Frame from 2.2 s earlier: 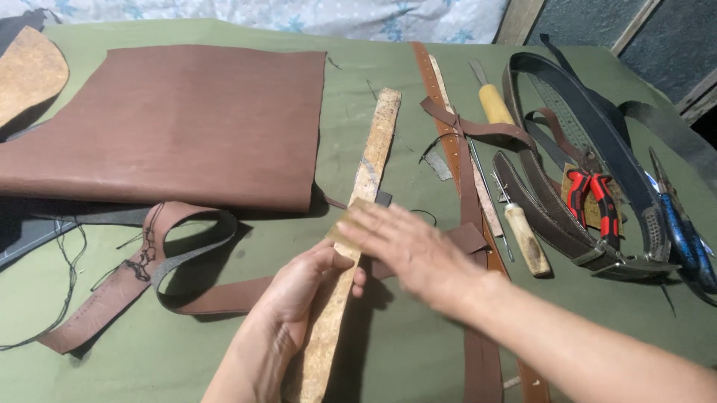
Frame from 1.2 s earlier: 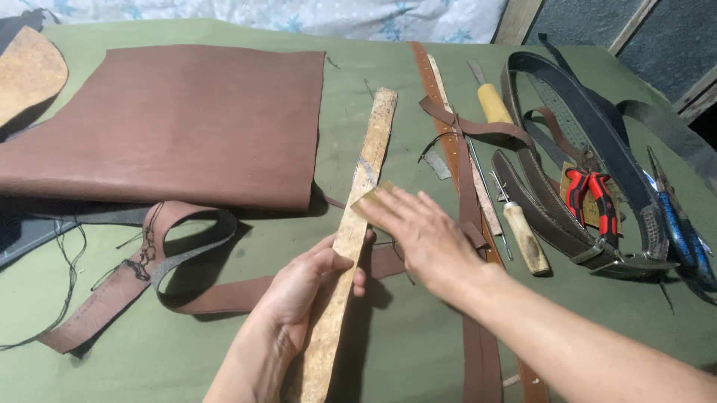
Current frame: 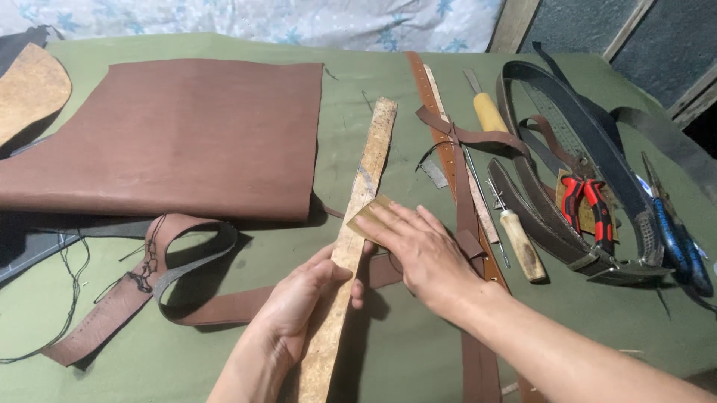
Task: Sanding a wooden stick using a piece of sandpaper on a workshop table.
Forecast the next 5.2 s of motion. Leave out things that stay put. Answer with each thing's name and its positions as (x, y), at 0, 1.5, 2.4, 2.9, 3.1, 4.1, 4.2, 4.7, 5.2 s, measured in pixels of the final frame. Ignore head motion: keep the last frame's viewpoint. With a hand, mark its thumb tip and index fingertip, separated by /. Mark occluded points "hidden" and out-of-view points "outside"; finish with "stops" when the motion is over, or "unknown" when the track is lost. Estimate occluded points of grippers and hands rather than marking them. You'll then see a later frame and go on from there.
long flat wooden stick: (347, 253) (344, 260) (344, 260) (343, 261) (339, 269) (340, 267) (341, 260) stops
piece of tan sandpaper: (372, 218) (382, 207) (352, 225) (359, 229) (346, 247) (348, 237) (360, 222) (348, 237) (366, 222)
left hand: (348, 279)/(369, 250) (354, 272)/(362, 271) (349, 283)/(365, 279) (343, 283)/(364, 287) (347, 285)/(359, 290) (347, 284)/(356, 290) (347, 286)/(355, 289) (345, 283)/(356, 289) (346, 265)/(355, 290)
right hand: (429, 262)/(356, 220) (437, 247)/(363, 212) (401, 262)/(344, 219) (408, 255)/(343, 228) (395, 271)/(335, 242) (414, 268)/(331, 243) (423, 263)/(343, 225) (415, 269)/(330, 245) (420, 264)/(348, 227)

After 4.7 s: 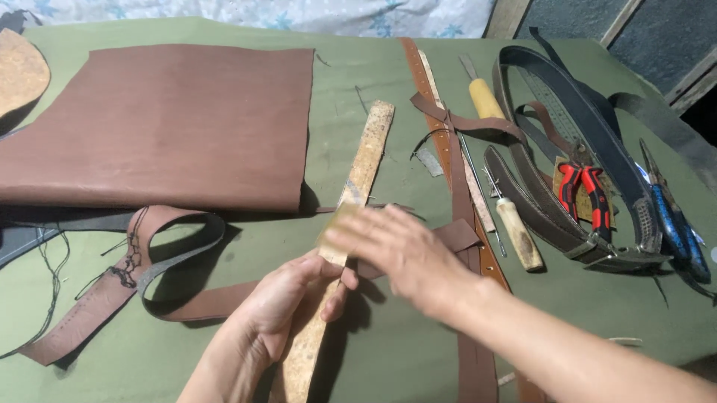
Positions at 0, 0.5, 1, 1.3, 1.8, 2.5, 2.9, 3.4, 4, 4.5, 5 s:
long flat wooden stick: (333, 256) (334, 251) (331, 256) (332, 247) (353, 252) (360, 260) (355, 266) (361, 258) stops
piece of tan sandpaper: (342, 228) (360, 213) (348, 240) (348, 241) (368, 228) (376, 229) (366, 236) (388, 214) (389, 210) (383, 218) (394, 208)
left hand: (339, 275)/(350, 281) (339, 257)/(349, 282) (341, 259)/(353, 277) (339, 258)/(348, 284) (369, 249)/(376, 246) (368, 269)/(381, 239) (366, 267)/(378, 245) (365, 271)/(380, 238) (363, 275)/(379, 240) (363, 276)/(378, 241) (365, 266)/(377, 260)
right hand: (410, 259)/(323, 236) (416, 254)/(341, 218) (416, 285)/(334, 244) (402, 287)/(333, 244) (424, 264)/(353, 221) (442, 270)/(359, 225) (439, 275)/(340, 240) (456, 256)/(363, 214) (455, 252)/(365, 213) (447, 260)/(365, 217) (465, 244)/(378, 209)

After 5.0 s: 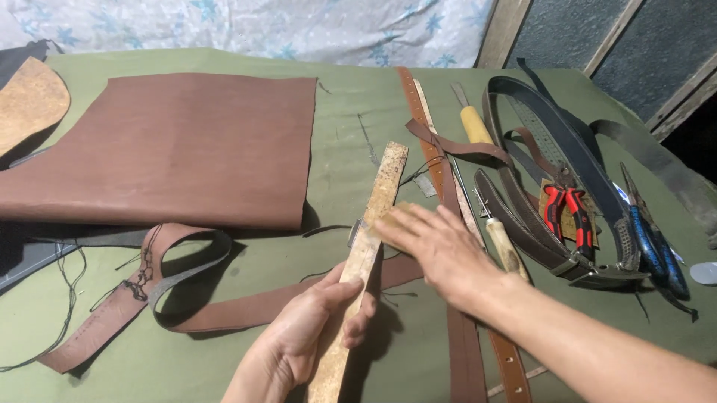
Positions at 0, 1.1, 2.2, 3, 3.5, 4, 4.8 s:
piece of tan sandpaper: (390, 225) (359, 253) (354, 253) (377, 230) (362, 248) (384, 217) (363, 239)
left hand: (361, 281)/(373, 275) (361, 290)/(366, 279) (358, 290)/(366, 292) (357, 298)/(375, 276) (359, 267)/(370, 279) (358, 280)/(365, 284) (359, 279)/(366, 279)
right hand: (457, 260)/(374, 226) (428, 276)/(336, 257) (401, 281)/(331, 265) (431, 273)/(359, 232) (417, 283)/(342, 255) (443, 261)/(365, 217) (424, 271)/(340, 245)

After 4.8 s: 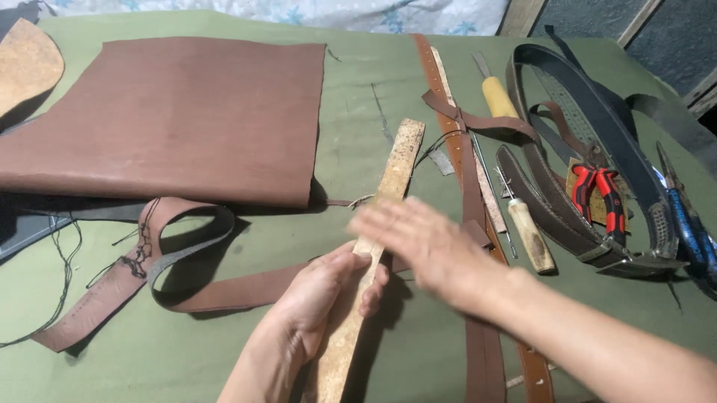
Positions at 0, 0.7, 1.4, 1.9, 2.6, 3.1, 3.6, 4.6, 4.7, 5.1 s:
piece of tan sandpaper: (373, 219) (399, 202) (371, 228) (394, 207) (374, 229) (390, 207) (387, 200) (375, 228) (397, 207) (389, 219)
right hand: (436, 255)/(349, 225) (454, 242)/(376, 199) (429, 272)/(349, 235) (441, 245)/(365, 211) (418, 272)/(353, 238) (437, 251)/(367, 214) (423, 241)/(367, 204) (443, 272)/(353, 236) (450, 242)/(378, 205) (448, 269)/(365, 226)

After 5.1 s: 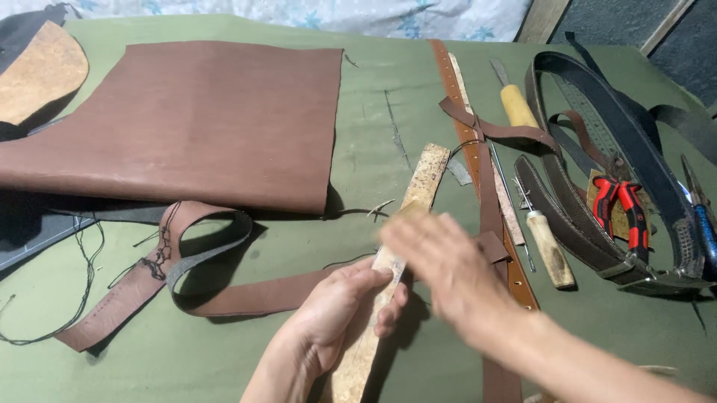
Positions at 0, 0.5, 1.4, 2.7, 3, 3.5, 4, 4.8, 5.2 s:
piece of tan sandpaper: (404, 226) (415, 215) (415, 217) (393, 239) (392, 242) (416, 219) (422, 214) (402, 233) (423, 218)
left hand: (391, 275)/(399, 278) (391, 273)/(396, 276) (391, 273)/(396, 276) (391, 272)/(398, 281) (391, 277)/(396, 287) (389, 289)/(390, 281) (385, 260)/(406, 265) (388, 275)/(390, 273) (388, 274)/(386, 277)
right hand: (463, 278)/(380, 232) (471, 260)/(394, 212) (465, 249)/(399, 219) (434, 287)/(377, 247) (442, 294)/(376, 252) (466, 258)/(393, 225) (455, 255)/(406, 216) (457, 264)/(373, 242) (465, 265)/(393, 216)

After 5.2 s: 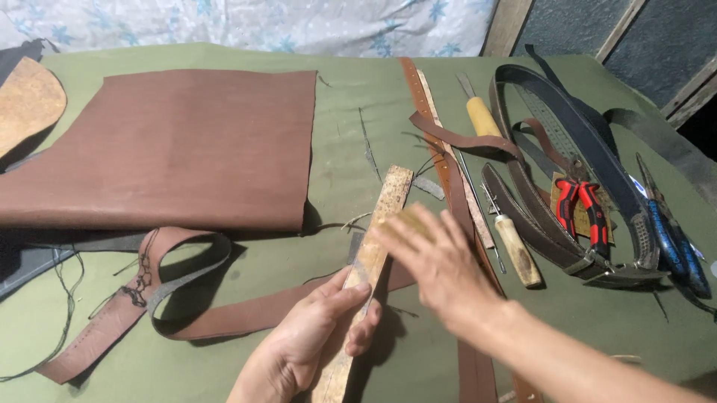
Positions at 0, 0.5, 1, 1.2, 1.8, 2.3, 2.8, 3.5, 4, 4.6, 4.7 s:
piece of tan sandpaper: (401, 228) (388, 238) (376, 247) (395, 228) (401, 236) (418, 223) (392, 232) (397, 231) (396, 232) (389, 246) (388, 238)
left hand: (370, 286)/(368, 289) (370, 285)/(376, 284) (368, 288)/(376, 279) (371, 287)/(371, 285) (363, 287)/(367, 285) (364, 283)/(372, 282) (367, 285)/(375, 281) (369, 285)/(373, 285) (369, 283)/(373, 278) (365, 286)/(379, 260) (367, 289)/(375, 274)
right hand: (445, 271)/(372, 229) (434, 267)/(356, 248) (404, 286)/(346, 263) (442, 267)/(365, 232) (448, 278)/(368, 235) (449, 264)/(386, 218) (442, 270)/(364, 242) (444, 267)/(365, 230) (446, 273)/(370, 234) (390, 285)/(349, 259) (416, 268)/(354, 249)

